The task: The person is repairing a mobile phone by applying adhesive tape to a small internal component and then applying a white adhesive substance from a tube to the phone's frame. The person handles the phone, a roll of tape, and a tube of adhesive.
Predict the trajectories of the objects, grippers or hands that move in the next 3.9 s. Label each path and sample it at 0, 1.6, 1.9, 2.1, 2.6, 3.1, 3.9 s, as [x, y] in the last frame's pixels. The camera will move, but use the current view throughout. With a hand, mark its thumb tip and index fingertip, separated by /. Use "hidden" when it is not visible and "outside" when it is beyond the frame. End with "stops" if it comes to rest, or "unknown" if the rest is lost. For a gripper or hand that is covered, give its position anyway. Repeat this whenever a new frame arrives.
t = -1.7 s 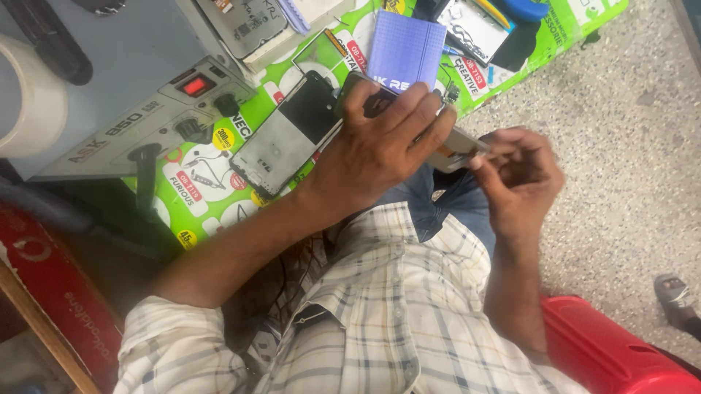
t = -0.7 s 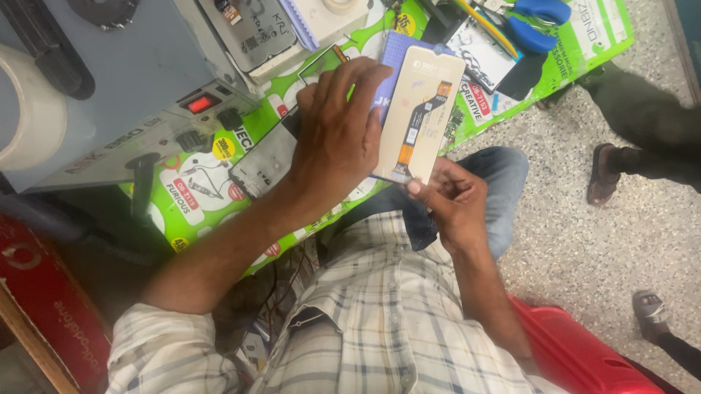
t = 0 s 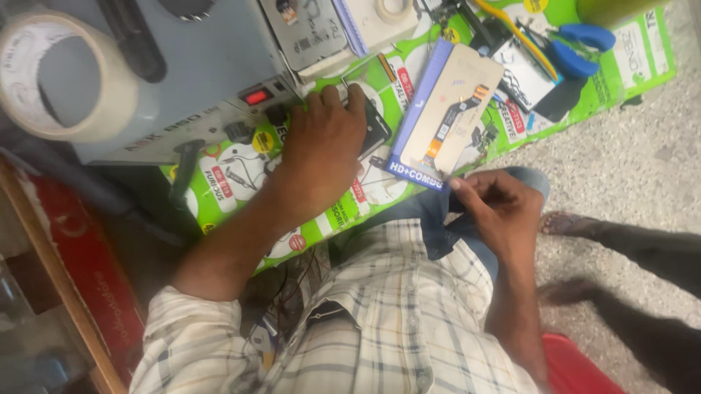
black and silver phone frame: [356, 134] [345, 113] [342, 109] [331, 103] [327, 87] [322, 88] [332, 88]
beige-backed replacement screen with flex cable: [449, 115] [427, 107] stops
left hand: [349, 153]/[350, 89] [364, 121]/[352, 87] [359, 125]/[350, 100] [351, 129]/[349, 95] [352, 118]/[346, 84] [356, 116]/[354, 76] [360, 114]/[356, 95]
right hand: [458, 185]/[465, 187] outside outside outside outside outside outside

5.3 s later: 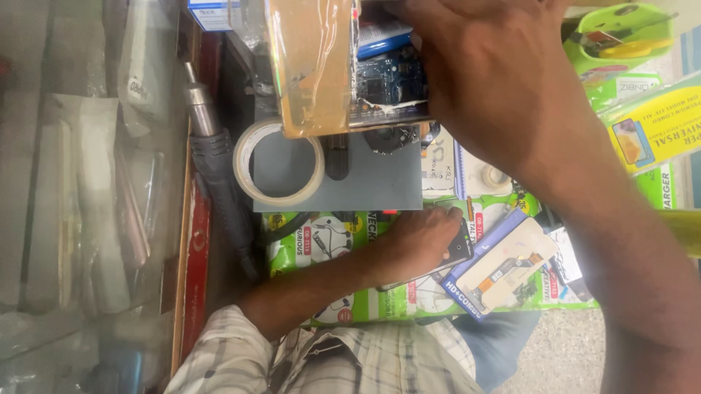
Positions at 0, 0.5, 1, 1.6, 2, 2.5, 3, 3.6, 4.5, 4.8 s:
black and silver phone frame: [444, 250] [440, 256] [435, 258] [428, 257] [418, 242] [448, 269] [442, 263] [423, 258] [470, 289] [475, 274]
taped brown cardboard box: [367, 63] [357, 72] [332, 33] hidden hidden hidden hidden hidden hidden hidden
blue and white adhesive tube: [383, 44] [382, 43] [469, 188] [531, 292] [559, 339] hidden hidden hidden hidden hidden
left hand: [446, 249]/[447, 227] [443, 249]/[446, 227] [441, 253]/[443, 230] [446, 257]/[446, 227] [438, 246]/[443, 231] [478, 245]/[485, 232] [456, 222]/[474, 241] [437, 220]/[459, 240] [495, 242]/[517, 252] [503, 234]/[528, 226]
right hand: [430, 49]/[394, 28] [427, 41]/[435, 39] [500, 34]/[507, 25] outside [594, 362]/[579, 338] outside outside outside outside outside

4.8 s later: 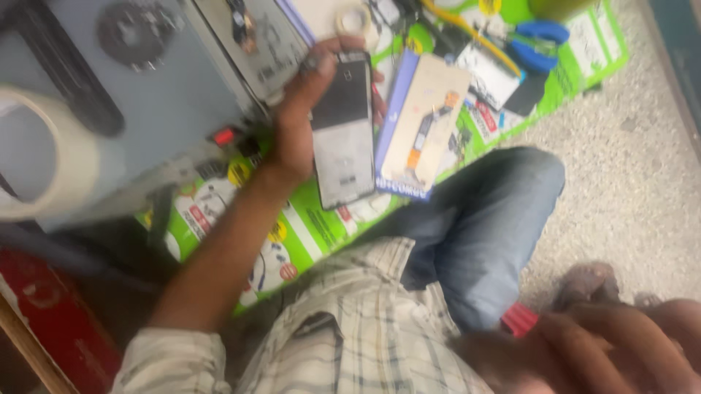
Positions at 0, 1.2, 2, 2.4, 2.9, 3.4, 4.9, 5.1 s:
black and silver phone frame: [343, 129] [328, 133] [321, 129] [320, 131] [320, 134] stops
beige-backed replacement screen with flex cable: [425, 123] [425, 123] [425, 123] [425, 123] [485, 32] outside hidden hidden
blue HD+COMBO box: [414, 127] [414, 127] [414, 127] [406, 122] [470, 44] outside outside outside
blue and white adhesive tube: hidden hidden [442, 166] [423, 149] [498, 89] outside [495, 32] [469, 18]
left hand: [324, 55]/[365, 38] [280, 60]/[345, 62] [282, 68]/[341, 64] [285, 71]/[343, 71] [288, 71]/[344, 68] [296, 71]/[353, 70] [271, 64]/[349, 64] [281, 66]/[357, 72]
right hand: [656, 375]/outside [660, 375]/[656, 362] [381, 172]/[438, 149] [384, 164]/[417, 137] [445, 114]/[489, 72] outside [457, 25]/[487, 22] [456, 8]/outside

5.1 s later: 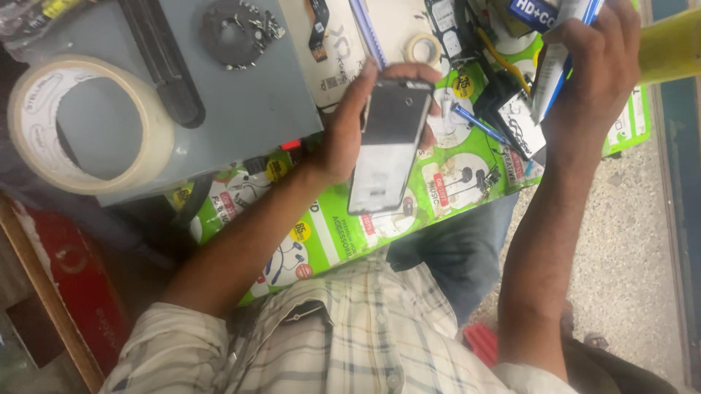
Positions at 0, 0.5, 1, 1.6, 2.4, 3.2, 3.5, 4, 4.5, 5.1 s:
black and silver phone frame: [388, 147] [380, 200] [385, 202] [406, 162] [416, 163] [413, 166] [415, 167] stops
beige-backed replacement screen with flex cable: hidden [533, 26] [371, 18] [400, 25] hidden hidden hidden hidden hidden hidden
blue HD+COMBO box: [539, 12] [523, 46] [372, 34] [388, 63] stops
blue and white adhesive tube: [561, 55] [554, 127] [423, 72] [686, 203] [618, 218] [462, 205] [461, 206] [459, 209] [457, 210] [456, 213]
left hand: [370, 66]/[439, 86] [418, 160]/[455, 194] [430, 154]/[460, 185] [379, 77]/[444, 96] [371, 104]/[433, 98] [369, 108]/[439, 132] [374, 110]/[443, 135] [375, 113]/[446, 136] stops
right hand: [548, 38]/[565, 34] [538, 67]/[551, 65] [407, 67]/[414, 62] outside/[681, 165] [644, 255]/[620, 195] [470, 215]/[456, 169] [468, 216]/[452, 170] [464, 216]/[448, 169] [460, 220]/[449, 171] [458, 223]/[451, 175]

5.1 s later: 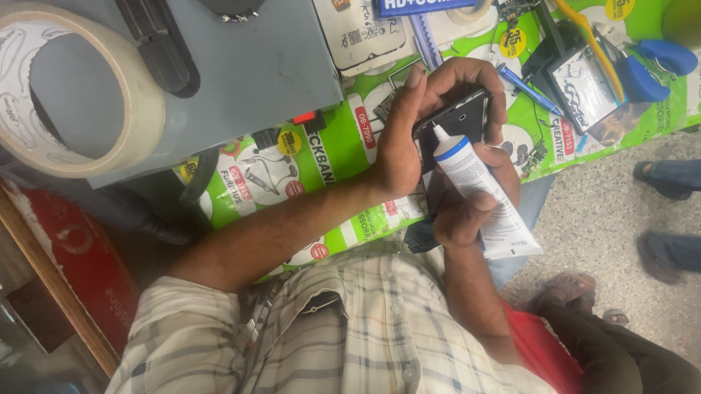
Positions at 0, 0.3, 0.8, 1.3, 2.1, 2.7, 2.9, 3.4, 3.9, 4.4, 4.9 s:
black and silver phone frame: [449, 146] [449, 144] [452, 144] [453, 145] [450, 146] [437, 168] [432, 165] [425, 166] stops
blue and white adhesive tube: [484, 195] [478, 195] [484, 192] [482, 196] [478, 196] [521, 209] [505, 187] [489, 168] stops
left hand: [409, 70]/[490, 105] [408, 69]/[490, 105] [410, 68]/[492, 105] [413, 67]/[494, 108] [410, 69]/[493, 106] [414, 39]/[499, 101] [428, 28]/[498, 111] [429, 39]/[490, 116] [428, 42]/[488, 117] [427, 44]/[484, 121] [427, 42]/[480, 123]
right hand: [487, 207]/[479, 149] [482, 207]/[472, 152] [488, 207]/[477, 148] [486, 209]/[475, 153] [483, 208]/[472, 153] [515, 211]/[533, 170] [491, 178]/[516, 151] [470, 157]/[488, 130] [467, 157]/[484, 132] stops

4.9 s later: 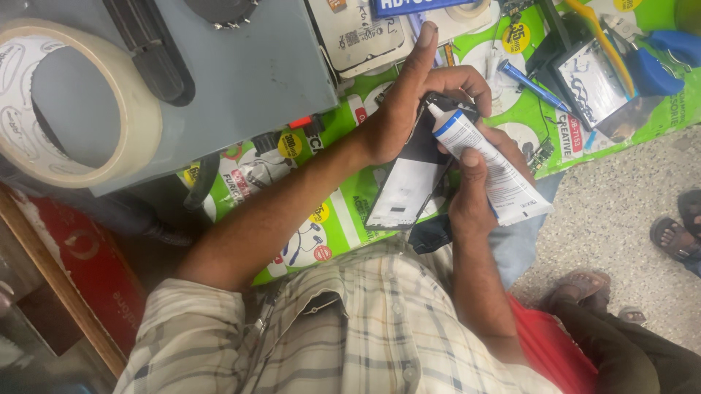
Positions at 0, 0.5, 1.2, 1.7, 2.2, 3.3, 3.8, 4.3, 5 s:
black and silver phone frame: [417, 163] [413, 164] [402, 167] [396, 170] [393, 171] [392, 172] [391, 172] [392, 172] [400, 171]
blue and white adhesive tube: [487, 165] [491, 163] [493, 162] [492, 162] [492, 163] [488, 166] [489, 169] [488, 170] [484, 189]
left hand: [417, 37]/[478, 118] [422, 36]/[469, 127] [424, 32]/[467, 124] [429, 29]/[470, 125] [426, 28]/[473, 120] [420, 22]/[480, 101] [419, 19]/[479, 104] [417, 23]/[482, 77] [422, 16]/[479, 130]
right hand: [472, 154]/[481, 129] [475, 154]/[480, 130] [477, 151]/[479, 129] [476, 149]/[478, 126] [476, 150]/[475, 129] [473, 152]/[465, 138] [475, 158]/[472, 136] [473, 161]/[469, 140] [467, 184]/[464, 156]

